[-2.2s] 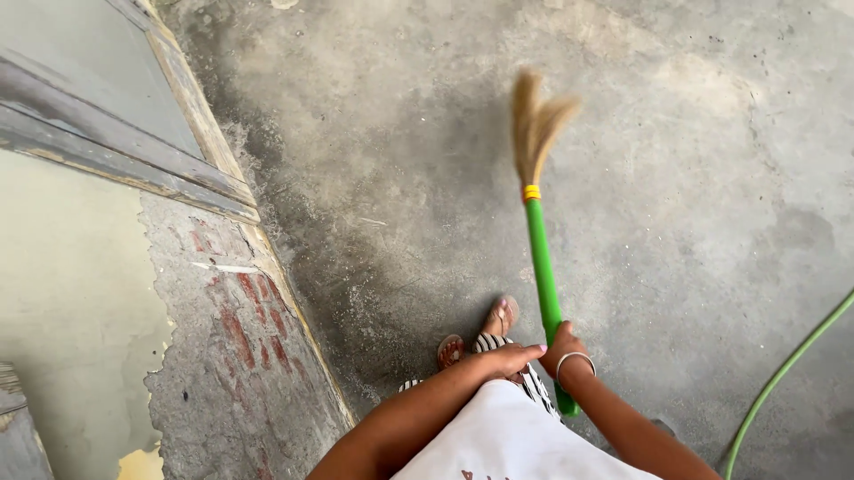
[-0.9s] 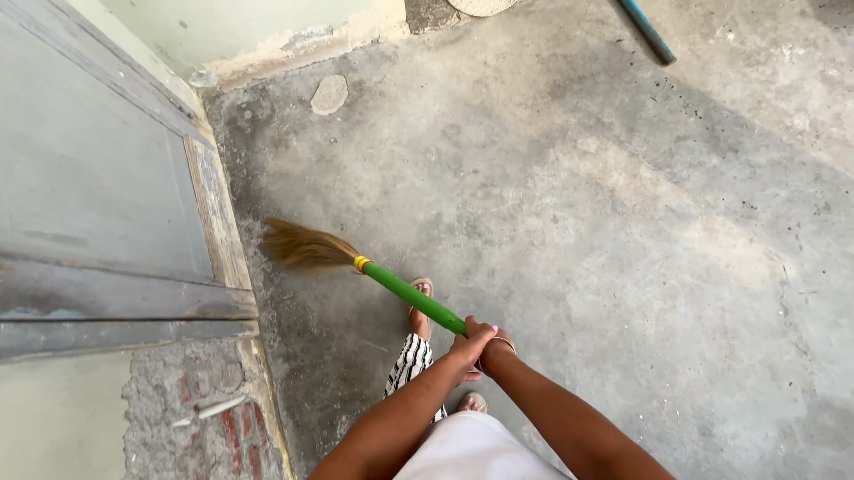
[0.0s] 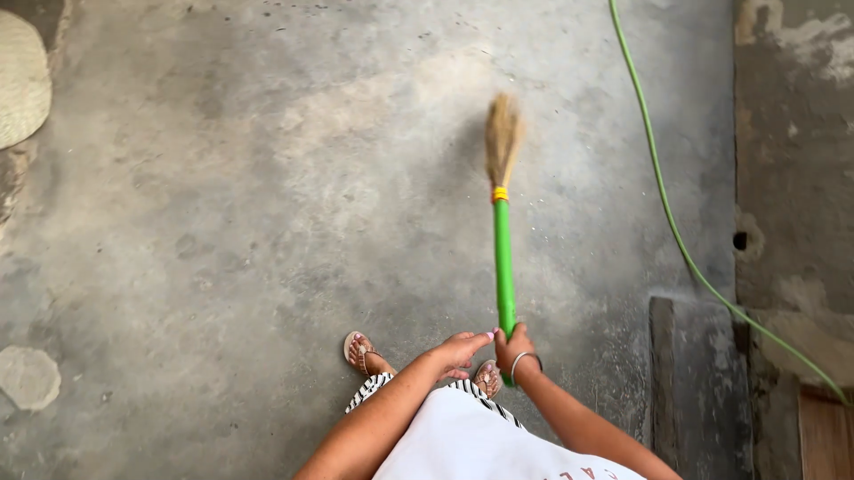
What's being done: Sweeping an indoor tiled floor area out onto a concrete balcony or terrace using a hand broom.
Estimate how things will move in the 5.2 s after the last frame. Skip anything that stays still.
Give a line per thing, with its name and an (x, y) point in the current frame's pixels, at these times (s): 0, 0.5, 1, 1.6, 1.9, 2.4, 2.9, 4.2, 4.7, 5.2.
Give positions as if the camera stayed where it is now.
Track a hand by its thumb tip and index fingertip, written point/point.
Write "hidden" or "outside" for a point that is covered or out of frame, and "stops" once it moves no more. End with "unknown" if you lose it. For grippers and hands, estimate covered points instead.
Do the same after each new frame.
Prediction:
grass broom with green handle: (502, 229) (570, 306) (581, 241) (604, 150) (562, 107) (665, 169) (688, 224) hidden (609, 364) (703, 342)
left hand: (490, 337)/(482, 342) (601, 402)/(574, 404) (644, 357)/(612, 353) (636, 245)/(603, 244) (624, 175)/(593, 183) (686, 229)/(652, 225) (689, 298)/(657, 275) (688, 423)/(657, 403) (696, 425)/(667, 416) (699, 417)/(667, 404)
right hand: (497, 328)/(512, 333) (598, 411)/(606, 412) (604, 357)/(612, 352) (602, 264)/(611, 262) (591, 196)/(600, 188) (633, 232)/(628, 242) (651, 292)/(645, 295) unknown

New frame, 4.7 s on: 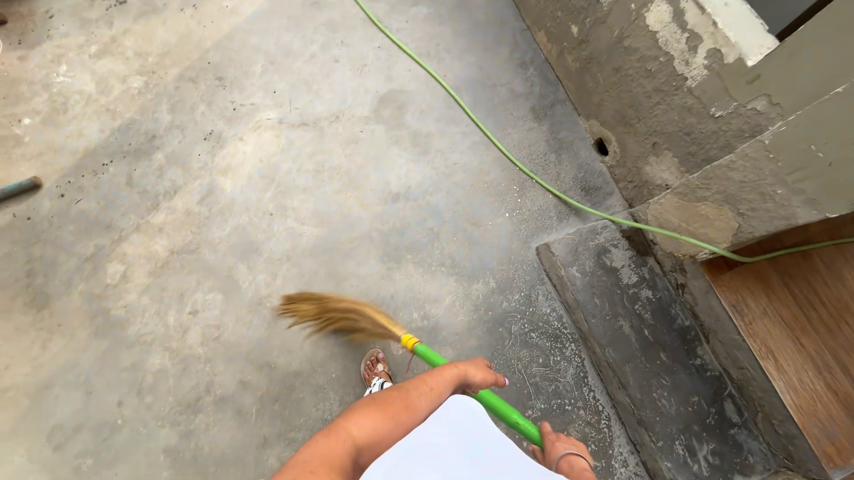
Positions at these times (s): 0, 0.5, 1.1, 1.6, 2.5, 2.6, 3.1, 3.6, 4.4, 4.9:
grass broom with green handle: (431, 356) (503, 287) (359, 197) (369, 94) outside outside outside outside (453, 81) (469, 94)
left hand: (506, 383)/(491, 384) (504, 374)/(489, 371) (428, 252)/(415, 256) (380, 154)/(390, 170) (425, 74)/(436, 88) (420, 67)/(429, 82) (422, 1)/(429, 17) outside/(458, 21) (435, 83)/(430, 100) (423, 97)/(418, 113)
right hand: (534, 446)/(547, 434) (561, 417)/(580, 417) (432, 261)/(441, 257) (379, 181)/(386, 184) outside outside/(405, 4) outside (464, 2)/(454, 4) (407, 123)/(406, 133) (376, 126)/(379, 148)

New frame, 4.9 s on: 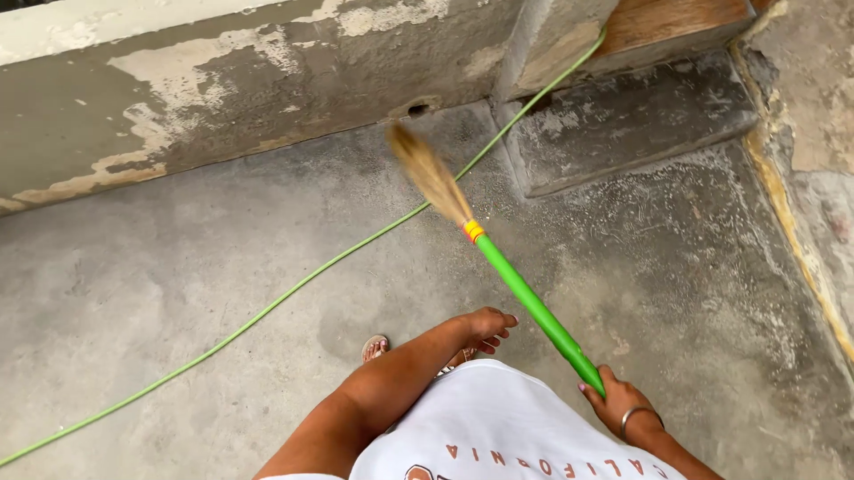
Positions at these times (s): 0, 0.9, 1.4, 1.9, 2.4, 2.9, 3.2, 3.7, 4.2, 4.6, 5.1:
grass broom with green handle: (496, 260) (572, 282) (601, 229) (544, 345) (425, 222) (448, 275) (446, 255) (437, 270) (427, 215) (401, 206) (380, 224)
left hand: (516, 319)/(511, 323) (485, 336)/(478, 341) (515, 336)/(505, 345) (502, 353)/(492, 357) (407, 285)/(411, 304) (401, 329)/(396, 343) (407, 329)/(400, 342) (412, 337)/(411, 342) (400, 306)/(400, 315) (385, 293)/(385, 305) (394, 299)/(394, 312)
right hand: (581, 383)/(597, 379) (674, 412)/(688, 412) (682, 331)/(694, 326) outside (404, 294)/(404, 304) (423, 368)/(441, 370) (416, 373)/(435, 369) (398, 398)/(416, 397) (402, 307)/(414, 306) (401, 294)/(415, 291) (389, 310)/(383, 318)

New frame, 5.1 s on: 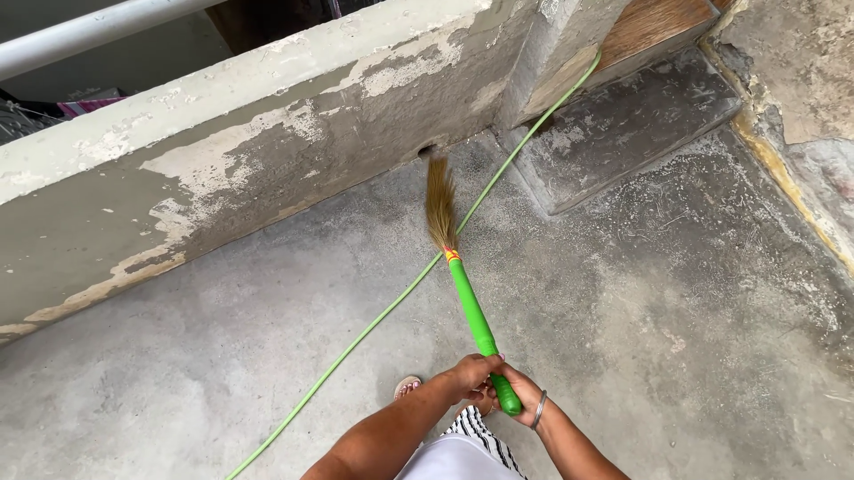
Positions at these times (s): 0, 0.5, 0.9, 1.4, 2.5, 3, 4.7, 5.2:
grass broom with green handle: (462, 280) (466, 278) (467, 274) (463, 281) (451, 252) (463, 252) (377, 437) outside
left hand: (502, 356)/(498, 369) (505, 353)/(500, 358) (505, 350)/(489, 345) (498, 350)/(477, 345) (468, 337)/(453, 337) (479, 340)/(462, 339) (463, 447)/(465, 449) outside
right hand: (495, 369)/(489, 377) (505, 356)/(497, 366) (503, 344)/(493, 356) (490, 358)/(479, 375) (464, 318)/(465, 330) (478, 317)/(472, 331) unknown

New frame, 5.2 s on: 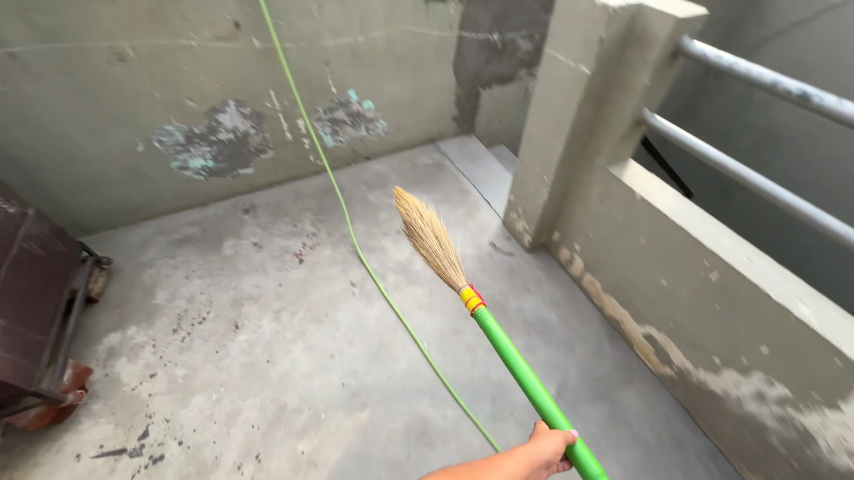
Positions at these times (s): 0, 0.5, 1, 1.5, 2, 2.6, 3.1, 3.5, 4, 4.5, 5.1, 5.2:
grass broom with green handle: (495, 333) (413, 145) outside outside outside outside (347, 220) (482, 375) outside outside outside outside
left hand: (574, 432)/(562, 425) (490, 222)/(486, 222) (427, 58)/(426, 67) outside/(330, 4) outside/(336, 15) (319, 50)/(329, 60) (364, 209)/(367, 214) (439, 338)/(455, 359) outside outside outside outside

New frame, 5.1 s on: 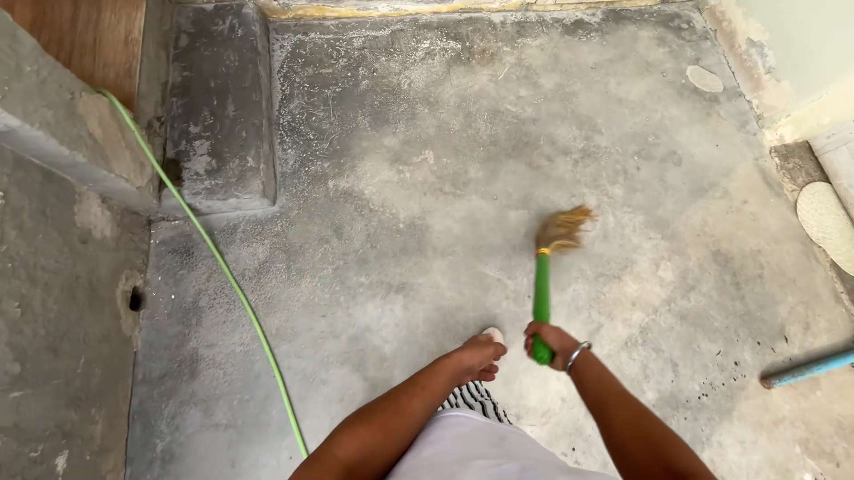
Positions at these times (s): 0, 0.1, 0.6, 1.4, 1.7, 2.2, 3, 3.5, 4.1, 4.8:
grass broom with green handle: (542, 280) (501, 264) (606, 132) (709, 31) (746, 25) (714, 12) (722, 36) (513, 80) (485, 31) (405, 81)
left hand: (505, 353)/(502, 351) (508, 328)/(505, 339) (614, 205)/(603, 197) (678, 65)/(663, 75) (723, 19)/(700, 36) (739, 8)/(713, 31) (726, 55)/(698, 76) (605, 115)/(572, 127) (529, 65)/(511, 70) (475, 72)/(471, 98)
right hand: (525, 334)/(531, 336) (512, 342)/(516, 342) (604, 212)/(597, 213) (669, 77)/(666, 84) (711, 50)/(710, 56) (700, 53)/(703, 62) (722, 84)/(725, 87) (621, 101)/(621, 104) (522, 78)/(524, 78) (493, 71)/(484, 68)

